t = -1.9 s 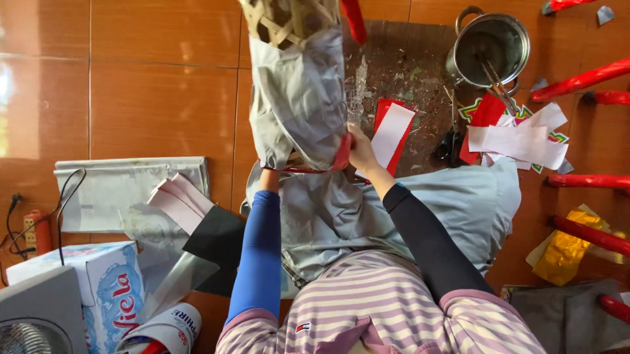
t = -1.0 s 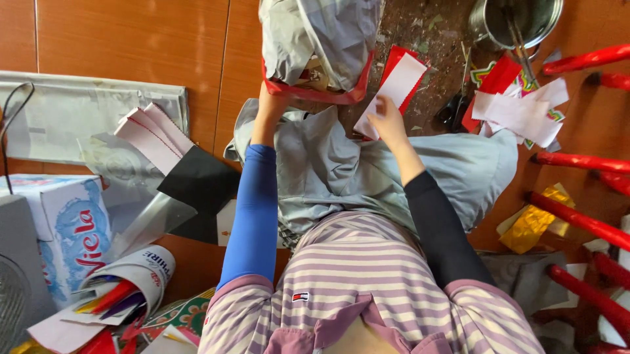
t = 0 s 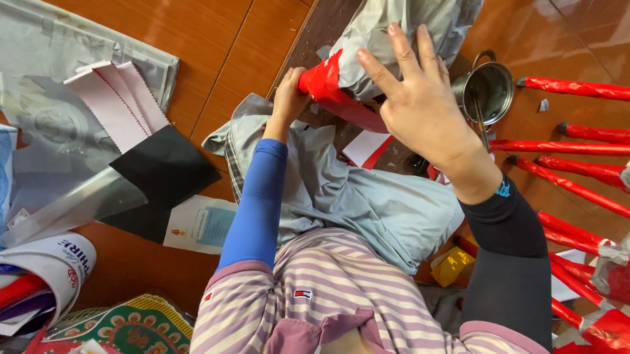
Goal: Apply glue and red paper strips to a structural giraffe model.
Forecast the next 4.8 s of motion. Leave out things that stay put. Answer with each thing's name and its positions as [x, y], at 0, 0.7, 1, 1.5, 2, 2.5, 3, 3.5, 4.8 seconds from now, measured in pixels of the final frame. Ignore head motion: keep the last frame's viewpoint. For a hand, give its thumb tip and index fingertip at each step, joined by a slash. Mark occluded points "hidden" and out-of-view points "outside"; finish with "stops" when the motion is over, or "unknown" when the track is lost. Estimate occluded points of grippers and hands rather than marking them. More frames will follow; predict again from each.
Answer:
paper-covered bamboo giraffe model: [389, 49] [436, 45] stops
red paper strip with white back: [366, 146] [366, 146] [366, 146] [374, 122] [369, 116] [363, 111] [360, 112] [362, 108] [367, 114]
thin glue brush stick: [478, 118] [478, 118] [472, 109] [460, 92] [450, 103] [437, 96] [369, 109] [361, 168] [445, 99]
left hand: [310, 85]/[306, 70] [318, 126]/[318, 123] [349, 137]/[340, 134] [340, 134]/[335, 127] [341, 121]/[340, 116] [344, 125]/[347, 124] [345, 137]/[346, 129] [345, 129]/[351, 129] [348, 127]/[358, 128]
right hand: [393, 93]/[358, 52] [345, 174]/[348, 163] [372, 160]/[372, 145] [474, 115]/[475, 107] [455, 127]/[458, 121] [438, 122]/[425, 120] [388, 134]/[383, 120] [385, 188]/[379, 178] [451, 112]/[453, 103]

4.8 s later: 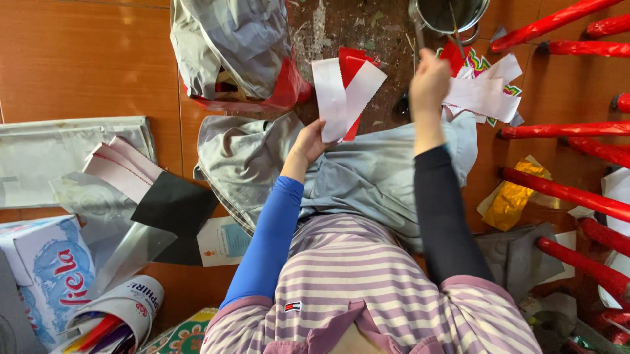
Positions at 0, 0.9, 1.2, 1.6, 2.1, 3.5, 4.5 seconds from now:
paper-covered bamboo giraffe model: [232, 44] [232, 44] [232, 44] [232, 44] [232, 44] [253, 7] [240, 36]
red paper strip with white back: [330, 98] [313, 147] [273, 126] [230, 86] [242, 83] [262, 93] [259, 103]
thin glue brush stick: [420, 44] [411, 53] stops
left hand: [322, 117]/[334, 113] [318, 140]/[308, 119] [246, 134]/[246, 126] [179, 42]/[188, 31] [193, 25]/[207, 27] [187, 77]/[198, 39] [241, 124]/[242, 116]
right hand: [422, 60]/[421, 49] [342, 137]/[333, 132] [352, 102]/[347, 98] [325, 57]/[318, 48] [321, 45]/[317, 51] [309, 19]/outside [340, 111]/[349, 103]

